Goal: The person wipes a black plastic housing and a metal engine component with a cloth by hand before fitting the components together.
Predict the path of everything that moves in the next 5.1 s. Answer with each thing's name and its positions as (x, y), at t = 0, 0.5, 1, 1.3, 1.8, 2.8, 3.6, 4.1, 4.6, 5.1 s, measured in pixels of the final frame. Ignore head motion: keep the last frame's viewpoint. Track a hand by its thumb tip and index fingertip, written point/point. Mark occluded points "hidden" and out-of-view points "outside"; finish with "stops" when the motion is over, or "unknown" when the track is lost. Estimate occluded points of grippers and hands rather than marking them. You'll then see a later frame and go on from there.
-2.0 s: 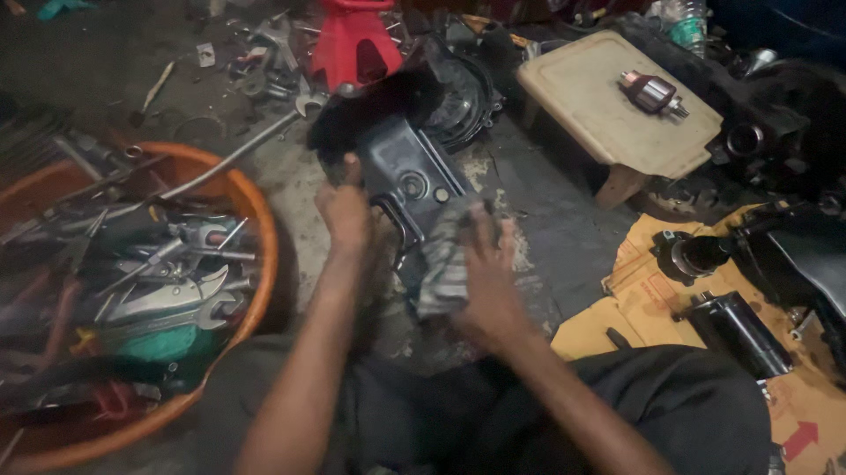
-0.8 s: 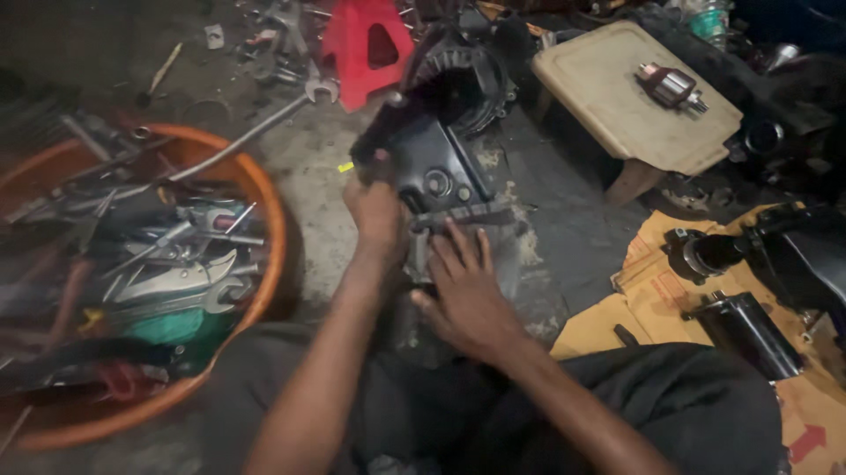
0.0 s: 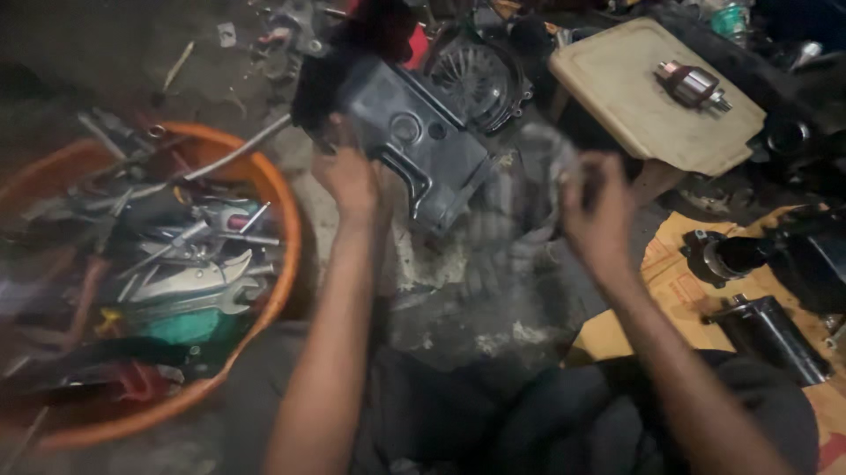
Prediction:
black plastic housing: (394, 125) (410, 140) (416, 142) (431, 145) (417, 142) (432, 140) (386, 119) (461, 140) (460, 140) (472, 153)
grey striped cloth: (529, 198) (452, 207) (457, 206) (507, 204) (503, 191) (469, 220) (481, 272) (464, 216) (497, 250) (486, 257)
left hand: (338, 117)/(347, 123) (361, 132)/(364, 125) (369, 135)/(365, 130) (386, 129)/(390, 135) (370, 137)/(372, 133) (383, 136)/(383, 129) (333, 110)/(342, 116) (416, 129)/(412, 122) (413, 134)/(420, 130) (432, 148)/(432, 141)
right hand: (567, 172)/(581, 160) (448, 249)/(436, 229) (450, 246)/(447, 224) (502, 196)/(510, 172) (503, 201)/(499, 184) (466, 238)/(456, 219) (499, 275)/(474, 263) (455, 249)/(454, 210) (478, 222)/(475, 202) (473, 230)/(470, 211)

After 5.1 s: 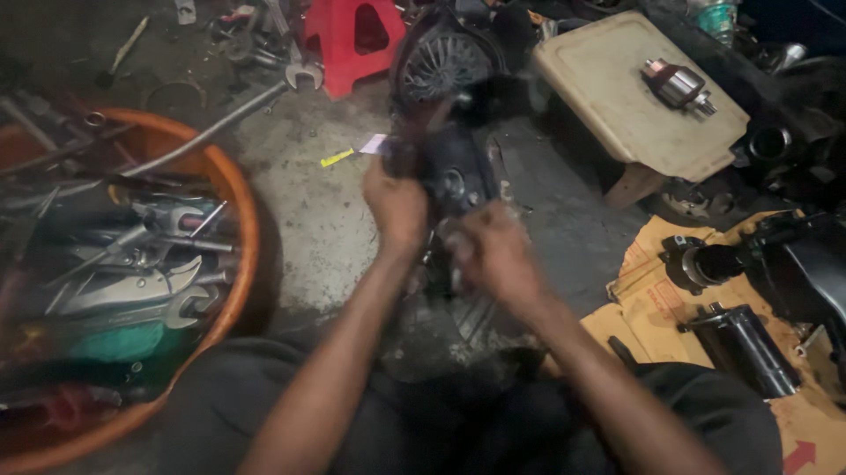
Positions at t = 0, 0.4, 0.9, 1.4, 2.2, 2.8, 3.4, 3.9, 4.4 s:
black plastic housing: (449, 156) (450, 159) (456, 142) (455, 141) (470, 175) (467, 185) (494, 190) (496, 168) (473, 207)
grey striped cloth: (463, 270) (479, 293) (456, 286) (453, 275) (515, 187) (509, 208) (485, 206) (567, 271) (493, 212)
left hand: (406, 150)/(407, 141) (412, 153)/(414, 137) (411, 139)/(416, 114) (405, 151)/(409, 107) (433, 141)/(429, 139) (432, 148)/(421, 141) (465, 160)/(478, 163) (464, 180)/(453, 152) (433, 156)/(437, 160)
right hand: (450, 242)/(446, 221) (466, 238)/(456, 217) (445, 257)/(434, 221) (447, 234)/(445, 199) (525, 198)/(538, 167) (508, 212)/(517, 189) (484, 223)/(493, 197) (477, 224)/(479, 192) (494, 222)/(488, 191)

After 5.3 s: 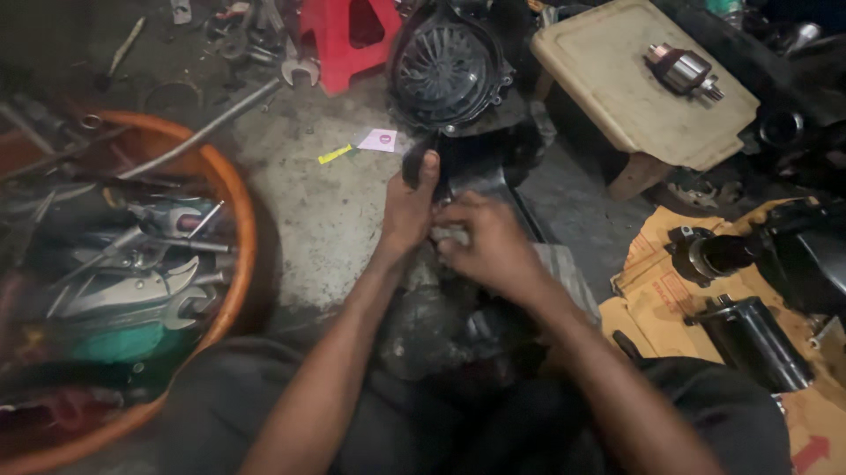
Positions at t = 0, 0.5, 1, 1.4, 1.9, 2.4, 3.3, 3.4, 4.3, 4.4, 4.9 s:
black plastic housing: (486, 178) (493, 181) (471, 199) (467, 226) (435, 233) (454, 209) (506, 150) (515, 146) (461, 134) (470, 135) (479, 147)
grey striped cloth: (558, 270) (551, 268) (483, 194) (504, 209) (682, 130) (527, 218) (539, 170) (511, 185) (560, 178) (587, 161) (472, 198)
left hand: (433, 157)/(440, 181) (445, 151)/(455, 161) (444, 151)/(445, 139) (427, 144)/(422, 168) (438, 156)/(432, 147) (436, 146)/(425, 133) (467, 148)/(447, 152) (471, 151)/(457, 147) (403, 138)/(395, 134) (425, 133)/(410, 144) (426, 135)/(410, 154)
right hand: (449, 243)/(440, 219) (452, 240)/(444, 194) (479, 211)/(477, 177) (509, 219)/(492, 199) (670, 146)/(689, 112) (531, 188)/(545, 166) (542, 181)/(556, 155) (506, 196)/(518, 160) (532, 170)/(548, 164) (558, 173)/(587, 161) (492, 214)/(490, 187)

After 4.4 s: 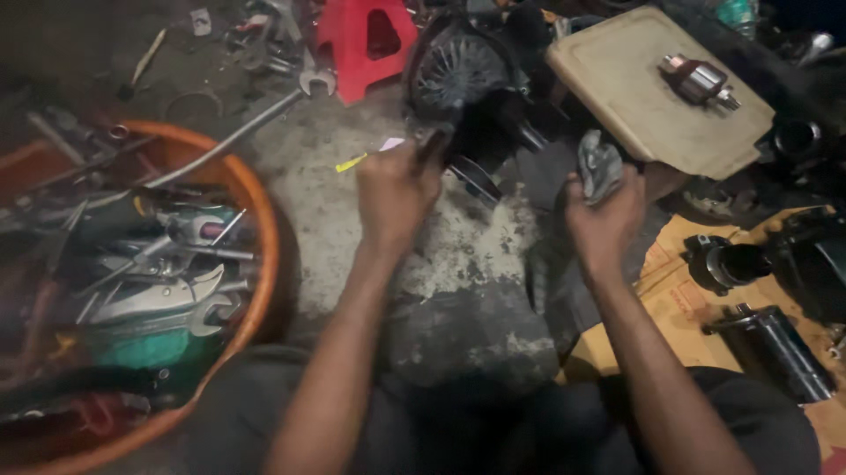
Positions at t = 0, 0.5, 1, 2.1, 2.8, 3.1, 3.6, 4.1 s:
black plastic housing: (486, 142) (494, 155) (489, 181) (493, 205) (493, 221) (472, 225) (490, 211) (479, 221)
grey striped cloth: (598, 169) (482, 205) (594, 175) (527, 243) (499, 249) (510, 209) (550, 254) (498, 237)
left hand: (442, 141)/(427, 152) (442, 143)/(425, 161) (441, 160)/(435, 149) (446, 184)/(432, 177) (457, 193)/(444, 173) (441, 196)/(441, 172) (453, 197)/(448, 174) (451, 193)/(448, 168)
right hand: (568, 180)/(597, 169) (502, 221)/(501, 194) (570, 190)/(609, 175) (538, 226)/(555, 233) (516, 277)/(523, 271) (513, 221)/(522, 191) (468, 251)/(476, 217) (505, 233)/(503, 212)

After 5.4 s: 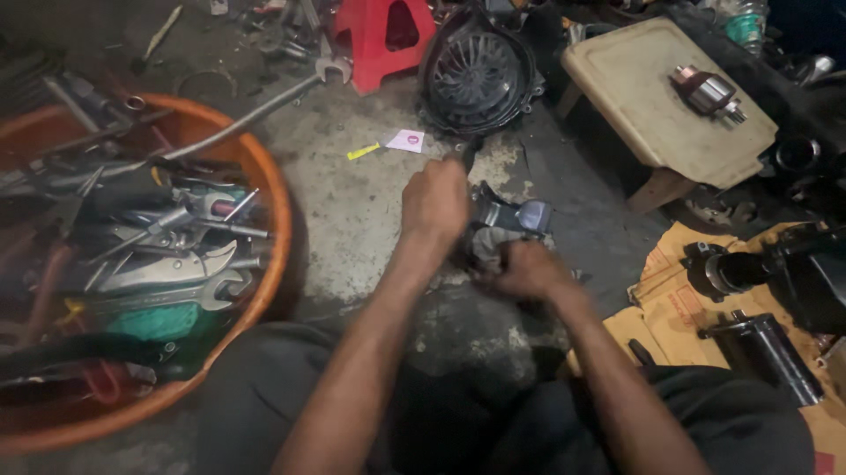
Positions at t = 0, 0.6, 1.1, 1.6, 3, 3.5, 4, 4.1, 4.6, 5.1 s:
black plastic housing: (500, 214) (519, 199) (520, 238) (522, 242) (514, 238) (513, 238) (508, 231) (504, 232) (490, 215) (504, 197)
grey striped cloth: (492, 248) (565, 254) (567, 214) (544, 218) (555, 212) (552, 229) (531, 211) (526, 215) (549, 200) (478, 222)
left hand: (454, 183)/(453, 178) (501, 204)/(497, 196) (495, 206)/(490, 192) (502, 212)/(494, 199) (482, 192)/(476, 183) (471, 184)/(470, 177) (498, 193)/(493, 182) (499, 200)/(497, 182) (454, 181)/(440, 156) (462, 183)/(449, 165)
right hand: (478, 282)/(503, 267) (489, 267)/(498, 223) (598, 231)/(608, 236) (537, 228)/(548, 208) (547, 227)/(573, 205) (558, 238)/(579, 236) (528, 230)/(532, 215) (512, 236)/(515, 211) (541, 206)/(561, 192) (484, 234)/(479, 210)

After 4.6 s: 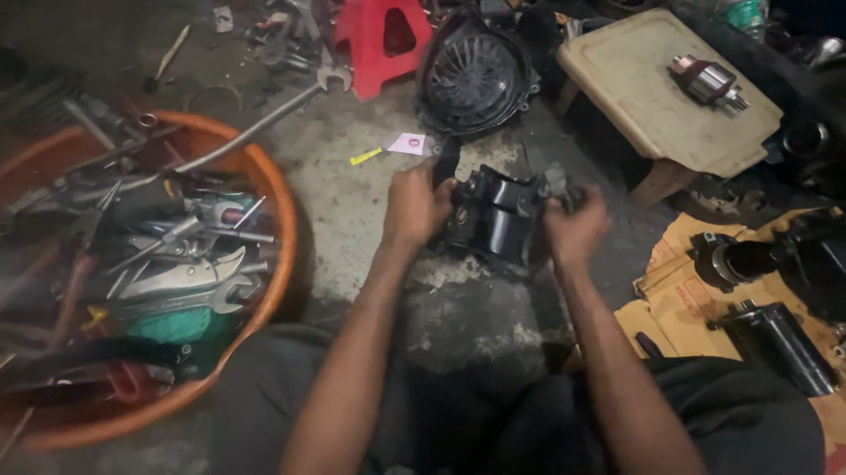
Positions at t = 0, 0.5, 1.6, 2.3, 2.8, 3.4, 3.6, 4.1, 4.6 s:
black plastic housing: (492, 214) (505, 195) (507, 206) (501, 211) (517, 197) (509, 193) (493, 182) (498, 158) (537, 217)
grey striped cloth: (553, 195) (482, 220) (560, 208) (575, 218) (551, 243) (474, 254) (524, 198) (520, 226) (619, 203)
left hand: (454, 181)/(440, 158) (463, 183)/(449, 166) (465, 179)/(452, 163) (458, 183)/(441, 168) (447, 183)/(459, 203) (423, 184)/(451, 191) (417, 171)/(441, 177) (446, 145)/(467, 143) (513, 168)/(494, 191)
right hand: (544, 202)/(564, 187) (489, 232)/(482, 209) (555, 228)/(564, 215) (570, 214)/(591, 205) (498, 221)/(509, 194) (451, 241)/(448, 224) (509, 229)/(515, 212) (512, 198)/(525, 162) (605, 187)/(610, 188)

